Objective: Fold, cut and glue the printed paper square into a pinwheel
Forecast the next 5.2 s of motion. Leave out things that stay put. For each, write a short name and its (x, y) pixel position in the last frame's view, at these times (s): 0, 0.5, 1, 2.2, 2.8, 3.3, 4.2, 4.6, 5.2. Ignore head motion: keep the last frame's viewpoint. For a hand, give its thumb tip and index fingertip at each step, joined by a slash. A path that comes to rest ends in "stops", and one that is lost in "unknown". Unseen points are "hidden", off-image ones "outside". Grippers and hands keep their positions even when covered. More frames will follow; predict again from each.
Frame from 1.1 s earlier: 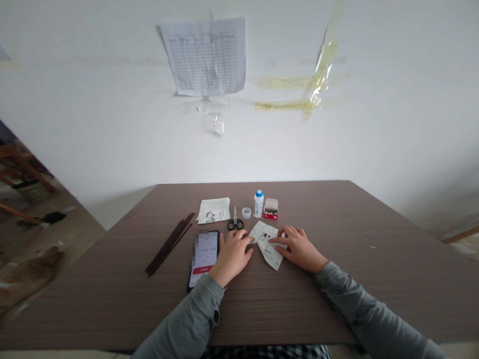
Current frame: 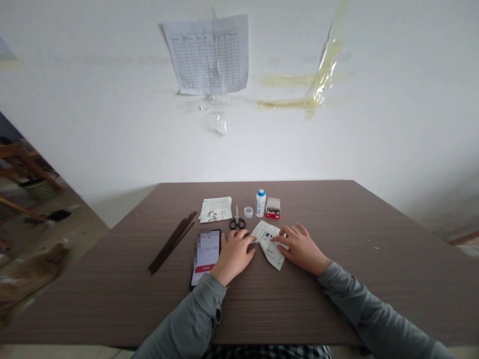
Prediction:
glue bottle with blue top: (260, 203) (260, 203) (260, 203) (264, 205) (282, 219) (279, 224) stops
right hand: (278, 244)/(269, 242) (282, 239)/(272, 238) (276, 219)/(263, 211) (271, 213)/(255, 206) (287, 220)/(275, 210) (270, 229)/(277, 232) stops

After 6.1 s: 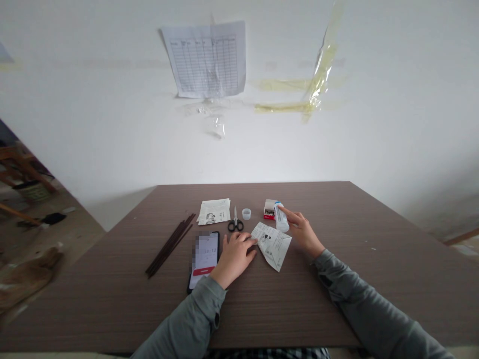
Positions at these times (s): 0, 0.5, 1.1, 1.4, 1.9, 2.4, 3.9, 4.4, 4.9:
glue bottle with blue top: (281, 217) (284, 214) (284, 217) (284, 217) (281, 216) (264, 202) (259, 204) stops
left hand: (251, 251)/(258, 244) (252, 251)/(258, 244) (251, 252)/(258, 244) (251, 252)/(259, 242) (249, 251)/(256, 242) (245, 248)/(253, 240) (248, 250)/(254, 241) (253, 249)/(254, 240) (260, 256)/(256, 240)
right hand: (284, 221)/(276, 211) (279, 216)/(284, 216) (281, 223)/(286, 208) (282, 219)/(284, 213) (277, 216)/(281, 212) (258, 203)/(263, 202) (267, 226)/(265, 225) (273, 261)/(272, 256) (276, 255)/(270, 253)

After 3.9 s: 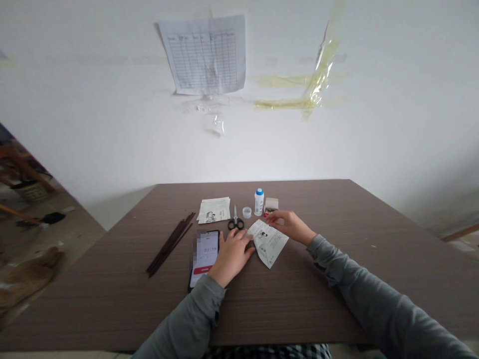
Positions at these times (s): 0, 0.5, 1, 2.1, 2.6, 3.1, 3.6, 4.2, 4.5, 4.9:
left hand: (249, 248)/(254, 239) (254, 247)/(255, 238) (261, 255)/(257, 238) (260, 258)/(258, 236) (262, 258)/(261, 238) stops
right hand: (267, 224)/(265, 223) (273, 259)/(273, 254) (277, 253)/(271, 252) (271, 241)/(268, 244) (270, 243)/(264, 245) (269, 243)/(265, 245) stops

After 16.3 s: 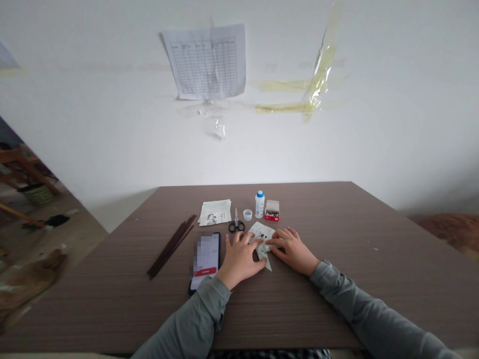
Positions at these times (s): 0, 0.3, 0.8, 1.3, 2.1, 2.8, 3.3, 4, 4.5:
left hand: (263, 261)/(263, 243) (264, 262)/(263, 243) (263, 260)/(263, 241) (262, 261)/(263, 245) (262, 260)/(264, 246) (253, 256)/(261, 239) (252, 255)/(263, 237) (249, 249)/(256, 240) (248, 249)/(253, 239)
right hand: (269, 247)/(262, 246) (269, 247)/(263, 246) (270, 246)/(264, 245) (270, 247)/(263, 246) (270, 247)/(262, 247) (274, 240)/(265, 239) (280, 242)/(264, 238) (280, 241)/(271, 231) (279, 236)/(271, 229)

